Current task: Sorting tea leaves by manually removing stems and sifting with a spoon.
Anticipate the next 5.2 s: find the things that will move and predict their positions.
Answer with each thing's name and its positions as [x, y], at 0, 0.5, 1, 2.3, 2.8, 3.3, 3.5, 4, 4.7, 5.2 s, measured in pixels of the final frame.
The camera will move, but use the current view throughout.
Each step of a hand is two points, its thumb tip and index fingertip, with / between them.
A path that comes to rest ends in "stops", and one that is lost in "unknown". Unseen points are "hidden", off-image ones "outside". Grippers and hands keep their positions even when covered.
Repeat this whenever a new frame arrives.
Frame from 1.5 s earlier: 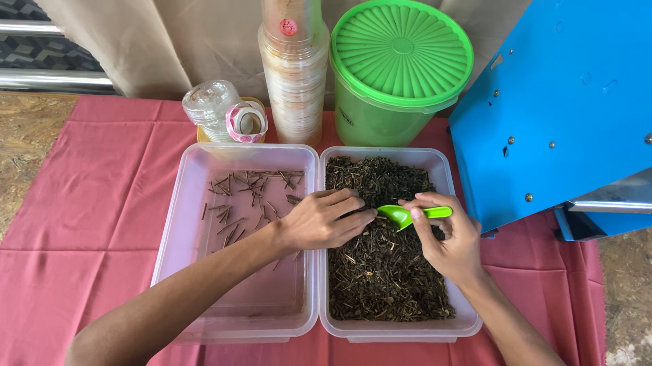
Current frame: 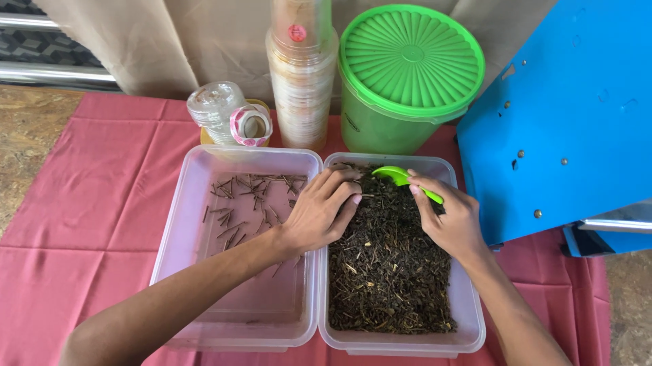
green plastic spoon: [406, 181] [409, 199] [421, 190] [402, 207] [400, 208] [402, 205] [410, 196] [436, 207] [430, 220] [424, 216]
thin brown tea stem: hidden [369, 200] [369, 202] [371, 207] [374, 210] [374, 213] stops
left hand: [357, 196]/[359, 194] [358, 199]/[362, 199] [360, 202]/[363, 200] [360, 205]/[363, 205] [364, 211]/[366, 209] [366, 214]/[368, 210] stops
right hand: [414, 185]/[409, 182] [420, 193]/[415, 195] [428, 201]/[418, 194] [409, 208]/[404, 202] [408, 209]/[405, 205] [412, 206]/[411, 203] [424, 198]/[420, 194] [459, 194]/[446, 191] [446, 199]/[436, 194] [437, 195]/[428, 191]

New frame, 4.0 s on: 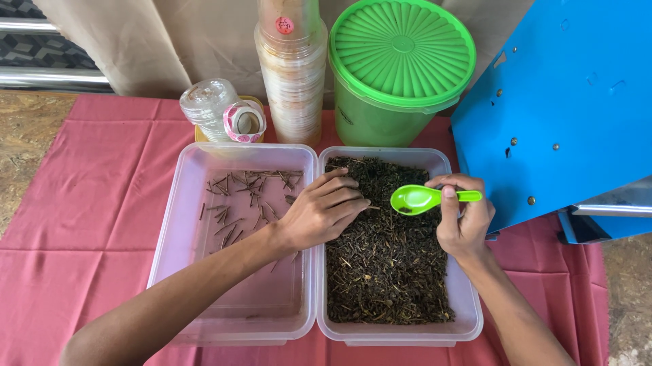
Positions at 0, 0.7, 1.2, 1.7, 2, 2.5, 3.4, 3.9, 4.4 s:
green plastic spoon: [431, 198] [425, 211] [420, 208] [419, 207] [414, 206] [415, 206] [406, 208] stops
thin brown tea stem: [372, 207] [374, 209] [373, 207] [372, 207] [373, 208] [372, 206] [376, 212] [375, 214] [380, 219]
left hand: [366, 205]/[367, 205] [365, 205]/[370, 204] [365, 207]/[367, 205] [364, 208]/[366, 206] [365, 206]/[367, 205] [366, 205]/[368, 203] [367, 210]/[372, 208] [368, 210]/[369, 207] [368, 216]/[376, 215]
right hand: [454, 185]/[440, 182] [440, 191]/[431, 186] [431, 187]/[423, 183] [430, 186]/[420, 183] [426, 185]/[416, 181] [422, 187]/[412, 181] [412, 195]/[403, 188] stops

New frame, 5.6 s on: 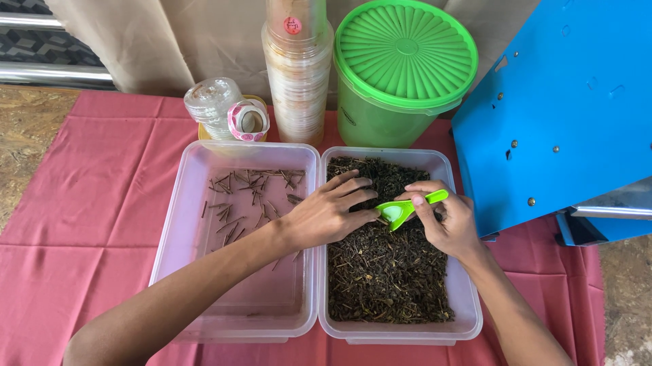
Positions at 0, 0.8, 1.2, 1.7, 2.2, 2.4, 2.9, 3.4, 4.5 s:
green plastic spoon: [409, 207] [408, 206] [420, 199] [402, 218] stops
thin brown tea stem: [381, 220] [380, 218] [378, 214] [378, 213] [375, 201] [375, 201] [375, 203] stops
left hand: [368, 218]/[376, 216] [368, 214]/[372, 213] [365, 210]/[366, 211] [363, 208]/[369, 209] [366, 200]/[367, 199] [366, 201]/[366, 200] [367, 202]/[366, 202] [367, 204]/[365, 204] [365, 207]/[364, 207]
right hand: [417, 196]/[408, 187] [419, 194]/[409, 186] [432, 185]/[422, 180] [405, 194]/[411, 170] [386, 211]/[386, 207] [379, 216]/[379, 214] [396, 205]/[395, 201] [391, 210]/[385, 205] [388, 219]/[378, 216]

